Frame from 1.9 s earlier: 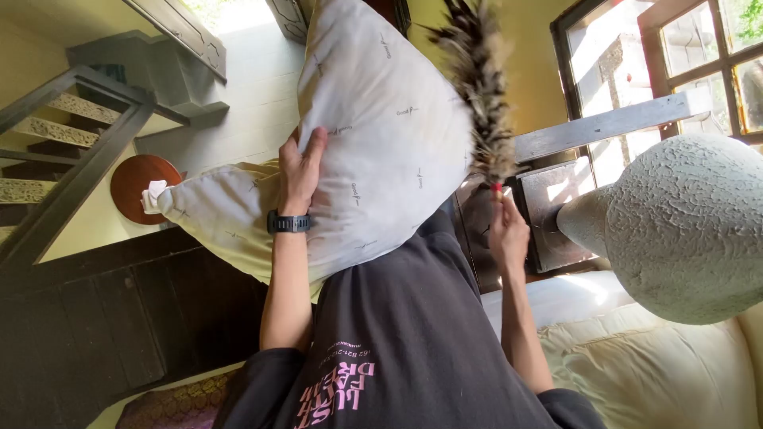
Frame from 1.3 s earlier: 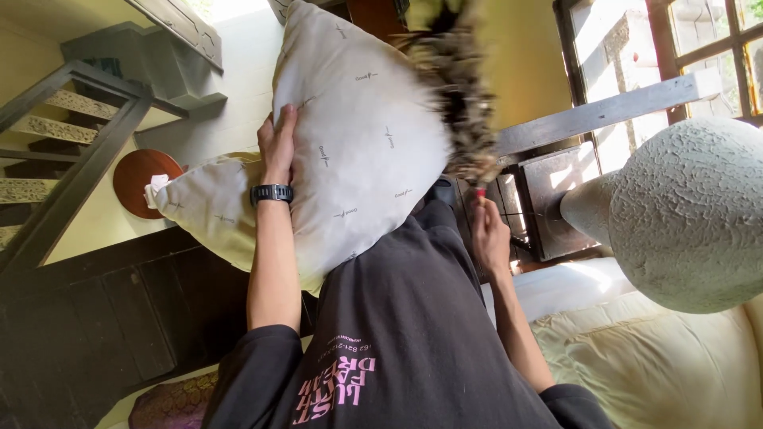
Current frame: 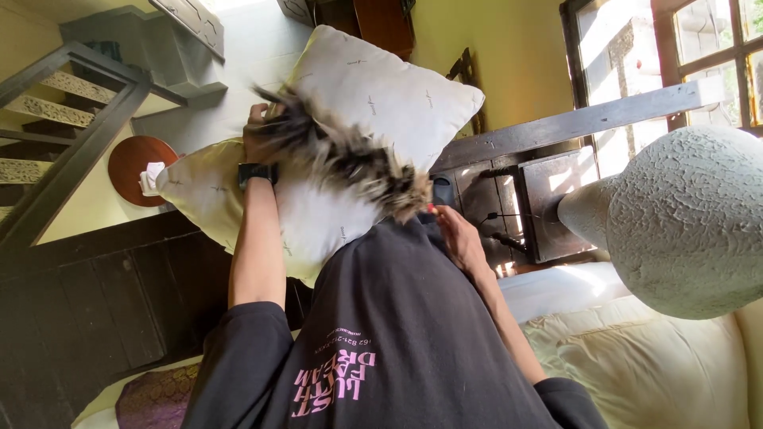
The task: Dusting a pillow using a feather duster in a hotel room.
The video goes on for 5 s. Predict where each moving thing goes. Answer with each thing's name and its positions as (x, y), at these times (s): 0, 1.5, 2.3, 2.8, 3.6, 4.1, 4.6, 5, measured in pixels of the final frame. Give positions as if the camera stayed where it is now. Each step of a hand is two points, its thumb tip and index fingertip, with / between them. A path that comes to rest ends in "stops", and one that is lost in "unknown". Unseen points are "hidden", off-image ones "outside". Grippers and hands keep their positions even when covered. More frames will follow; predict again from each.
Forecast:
white pillow: (328, 161) (327, 143) (332, 148) (341, 156) (354, 163) (345, 159) (332, 151) (334, 143)
feather duster: (352, 161) (437, 100) (499, 93) (411, 67) (533, 20) (417, 43) (402, 49) (514, 79)
left hand: (295, 107)/(269, 108) (279, 107)/(284, 129) (305, 123)/(298, 123) (321, 133)/(322, 127) (366, 168)/(332, 126) (317, 155)/(323, 148) (287, 130)/(287, 126) (285, 128)/(289, 127)
right hand: (440, 222)/(433, 211) (481, 198)/(472, 200) (513, 187)/(504, 184) (472, 175)/(463, 172) (554, 134)/(548, 123) (498, 133)/(492, 125) (468, 129)/(462, 128) (533, 167)/(535, 172)

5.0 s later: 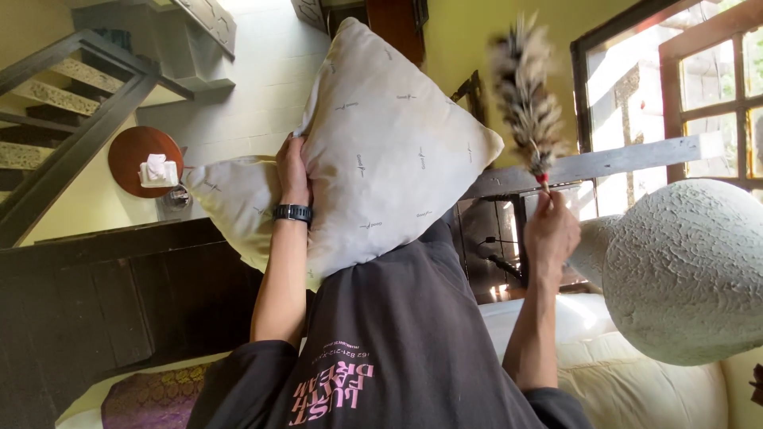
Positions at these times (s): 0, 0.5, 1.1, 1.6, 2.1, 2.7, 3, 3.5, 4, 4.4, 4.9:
white pillow: (348, 158) (350, 161) (347, 160) (343, 165) (335, 166) (350, 156) (353, 164) (352, 162) (363, 167) (382, 170) (370, 188)
feather duster: (528, 110) (524, 139) (471, 128) (400, 158) (517, 153) (550, 128) (412, 109) (536, 112) (486, 102) (376, 138) (510, 70)
left hand: (301, 140)/(305, 140) (299, 130)/(302, 126) (302, 121)/(308, 126) (339, 114)/(316, 121) (307, 112)/(302, 119) (313, 144)/(303, 127) (326, 140)/(317, 126) (314, 159)/(299, 174) (354, 157)/(336, 148) (363, 182)/(343, 162) (331, 203)/(329, 204)
right hand: (541, 197)/(542, 201) (538, 215)/(537, 216) (496, 237)/(491, 230) (457, 246)/(457, 246) (508, 247)/(500, 247) (530, 223)/(518, 216) (473, 205)/(467, 198) (535, 218)/(525, 212) (528, 213)/(518, 211) (484, 222)/(477, 217) (569, 170)/(567, 167)

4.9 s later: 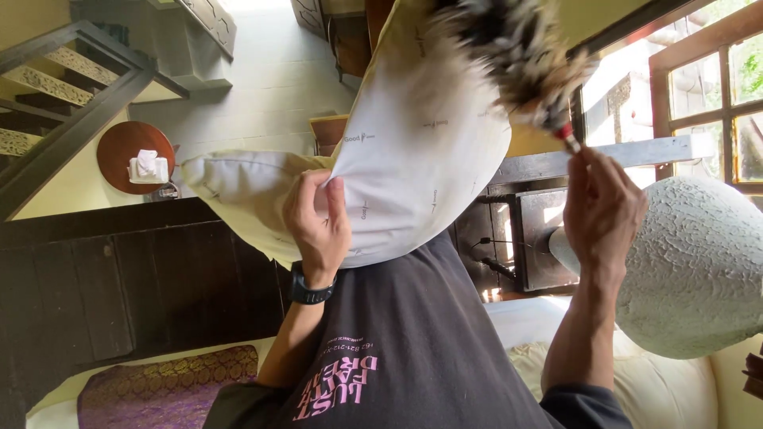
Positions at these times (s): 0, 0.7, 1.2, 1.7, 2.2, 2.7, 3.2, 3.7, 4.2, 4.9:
white pillow: (379, 164) (373, 167) (360, 148) (349, 154) (346, 160) (349, 155) (347, 156) (362, 145) (355, 148) (377, 164)
feather duster: (519, 57) (462, 78) (514, 95) (464, 119) (389, 123) (520, 129) (479, 122) (364, 150) (528, 132) (525, 78)
left hand: (340, 178)/(337, 179) (327, 173)/(329, 167) (324, 119)/(313, 107) (328, 113)/(319, 114) (347, 124)/(322, 94) (331, 116)/(320, 99) (330, 111)/(324, 123) (316, 154)/(313, 149) (322, 153)/(318, 142) (348, 194)/(341, 183)
right hand: (572, 157)/(570, 154) (540, 192)/(537, 175) (530, 198)/(519, 195) (495, 220)/(483, 219) (443, 220)/(443, 221) (498, 222)/(489, 230) (481, 220)/(471, 227) (452, 217)/(451, 218) (519, 220)/(507, 225) (544, 169)/(535, 169)

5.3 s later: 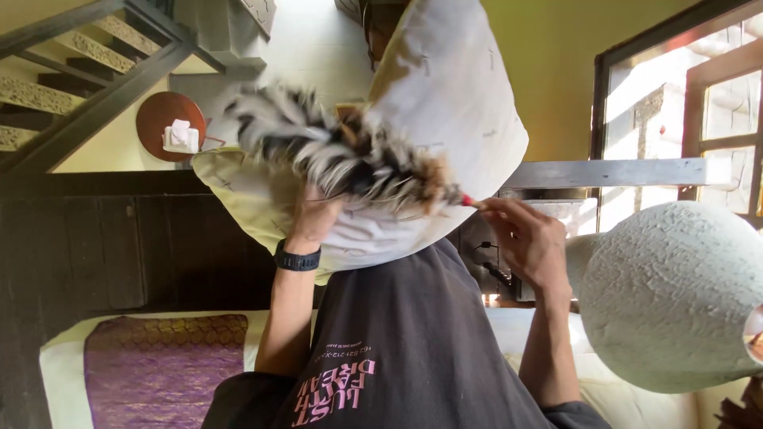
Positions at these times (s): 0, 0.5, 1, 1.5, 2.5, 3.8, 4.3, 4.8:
white pillow: (384, 161) (417, 173) (444, 192) (386, 170) (378, 169) (342, 150) (345, 161) (331, 150)
feather duster: (358, 161) (455, 109) (623, 97) (504, 80) (567, 46) (459, 97) (395, 62) (486, 96)
left hand: (370, 181)/(359, 167) (410, 177)/(398, 161) (489, 198)/(476, 193) (356, 173)/(350, 179) (329, 149)/(328, 153) (274, 138)/(281, 133) (277, 140)/(276, 134) (260, 141)/(260, 138)
right hand: (486, 214)/(483, 211) (554, 217)/(543, 211) (615, 207)/(593, 199) (554, 191)/(541, 192) (587, 163)/(585, 157) (490, 200)/(482, 206) (461, 157)/(452, 166) (507, 180)/(500, 189)

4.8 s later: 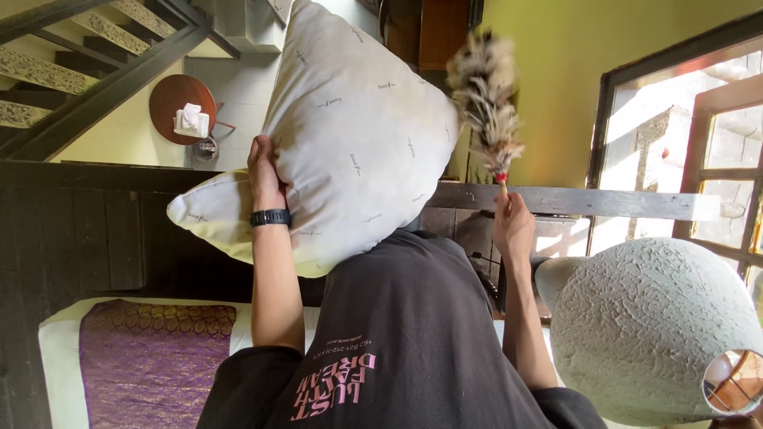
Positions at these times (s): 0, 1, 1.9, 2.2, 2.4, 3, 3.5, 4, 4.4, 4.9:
white pillow: (331, 149) (325, 150) (334, 141) (320, 138) (311, 140) (298, 149) (316, 155) (329, 152) (334, 163) (359, 183)
feather duster: (490, 110) (352, 97) (343, 125) (367, 131) (470, 90) (436, 77) (311, 139) (494, 77) (471, 91) (426, 91)
left hand: (262, 135)/(261, 131) (293, 102)/(298, 105) (268, 127)/(272, 133) (240, 162)/(242, 143) (240, 176)/(241, 154) (239, 199)/(237, 178) (230, 209)/(239, 178) (293, 159)/(297, 165) (309, 168)/(296, 177) (367, 203)/(356, 205)
right hand: (503, 195)/(496, 204) (435, 196)/(428, 192) (438, 215)/(434, 211) (452, 214)/(448, 211) (484, 198)/(475, 201) (472, 175)/(465, 177) (429, 191)/(423, 183) (515, 189)/(504, 189) (490, 208)/(479, 209) (488, 191)/(475, 187)

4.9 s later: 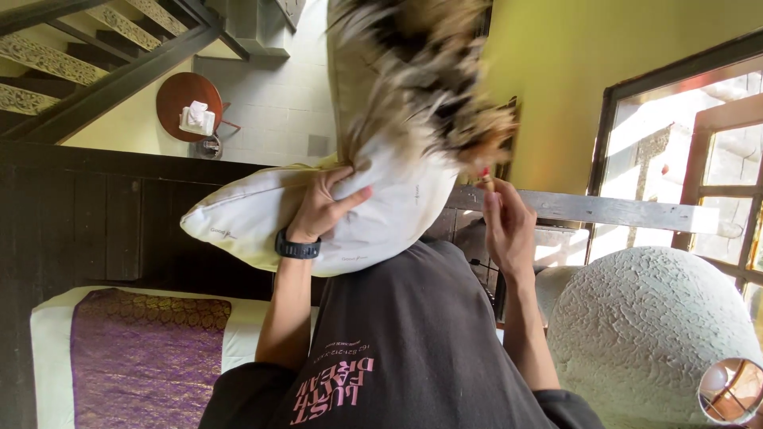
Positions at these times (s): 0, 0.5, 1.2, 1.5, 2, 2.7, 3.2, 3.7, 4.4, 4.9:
white pillow: (364, 173) (363, 167) (354, 162) (361, 155) (352, 156) (358, 166) (355, 152) (346, 154) (332, 160) (334, 153)
feather duster: (435, 86) (487, 111) (464, 105) (487, 85) (449, 86) (426, 89) (470, 78) (502, 129) (481, 125) (371, 136)
left hand: (370, 193)/(360, 194) (363, 187)/(362, 184) (335, 144)/(333, 158) (334, 114)/(336, 129) (298, 136)/(287, 132) (346, 105)/(347, 114) (362, 81)/(338, 75) (328, 88)/(322, 88) (288, 95)/(283, 103) (292, 92)/(290, 84)
right hand: (489, 186)/(477, 183) (509, 200)/(499, 206) (485, 208)/(470, 210) (492, 195)/(490, 188) (473, 195)/(463, 190) (475, 194)/(465, 190) (483, 184)/(476, 174) (502, 219)/(491, 217) (485, 221)/(476, 217) (447, 214)/(443, 207)

